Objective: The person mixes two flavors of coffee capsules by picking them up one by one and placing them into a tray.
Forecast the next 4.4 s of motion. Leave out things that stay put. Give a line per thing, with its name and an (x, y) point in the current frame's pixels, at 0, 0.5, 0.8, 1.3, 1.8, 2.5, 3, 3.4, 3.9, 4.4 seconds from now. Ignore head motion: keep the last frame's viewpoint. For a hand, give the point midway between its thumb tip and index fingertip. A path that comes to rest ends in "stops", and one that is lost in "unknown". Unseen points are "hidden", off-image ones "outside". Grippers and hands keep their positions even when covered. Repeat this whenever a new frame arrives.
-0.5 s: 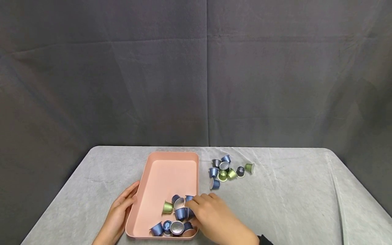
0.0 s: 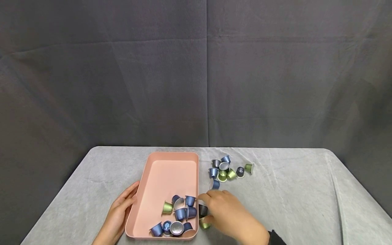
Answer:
dark gray coffee capsule: (203, 210) (203, 210) (202, 209) (202, 208) (202, 208) (202, 207) (203, 204) (207, 200) (204, 202) (191, 210)
right hand: (202, 205) (205, 204) (202, 202) (202, 203) (202, 208) (203, 204) (204, 201) (206, 196) (203, 198) (192, 205)

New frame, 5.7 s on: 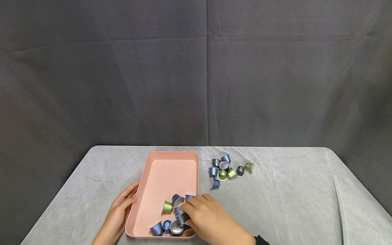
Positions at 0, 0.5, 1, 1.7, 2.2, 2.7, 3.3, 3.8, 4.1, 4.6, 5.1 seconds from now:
green coffee capsule: (205, 224) (205, 224) (205, 224) (205, 224) (205, 224) (204, 222) (204, 223) (204, 224) (206, 221) (207, 212) (201, 193)
right hand: (186, 210) (188, 209) (194, 205) (202, 208) (206, 218) (204, 222) (204, 221) (205, 218) (208, 218) (211, 210) (201, 192)

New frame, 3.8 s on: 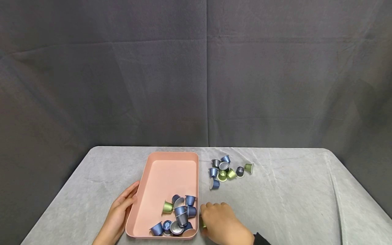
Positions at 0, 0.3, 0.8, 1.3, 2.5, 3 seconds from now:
green coffee capsule: (203, 224) (206, 221) (207, 213) (201, 193) (179, 198) (180, 197)
right hand: (205, 219) (208, 218) (210, 211) (201, 193) (184, 188) unknown

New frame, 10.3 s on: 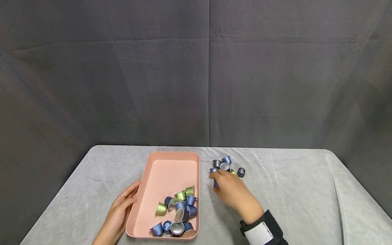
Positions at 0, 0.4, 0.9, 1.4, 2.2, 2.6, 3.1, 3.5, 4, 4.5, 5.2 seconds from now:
blue coffee capsule: (216, 183) (214, 185) (213, 186) (213, 186) (209, 185) (201, 189) hidden hidden hidden (165, 212) (165, 212)
right hand: (212, 180) (212, 184) (212, 183) (214, 183) (209, 182) (202, 187) (190, 196) (182, 204) (181, 208) (182, 210) (183, 203)

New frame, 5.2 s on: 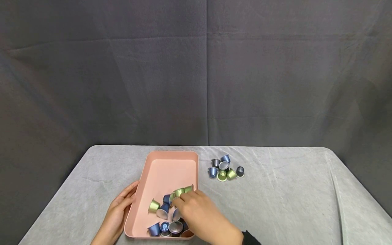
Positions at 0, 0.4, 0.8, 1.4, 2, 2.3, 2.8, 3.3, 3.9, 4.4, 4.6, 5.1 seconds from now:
green coffee capsule: (231, 174) (231, 174) (231, 174) (231, 174) (230, 173) (230, 174) (231, 176) (230, 177) (224, 176) (199, 189) (189, 198) hidden
right hand: (181, 203) (190, 189) (205, 177) (222, 172) (228, 171) (229, 171) (227, 173) (230, 174) (223, 174) (198, 185) (190, 192) (180, 203)

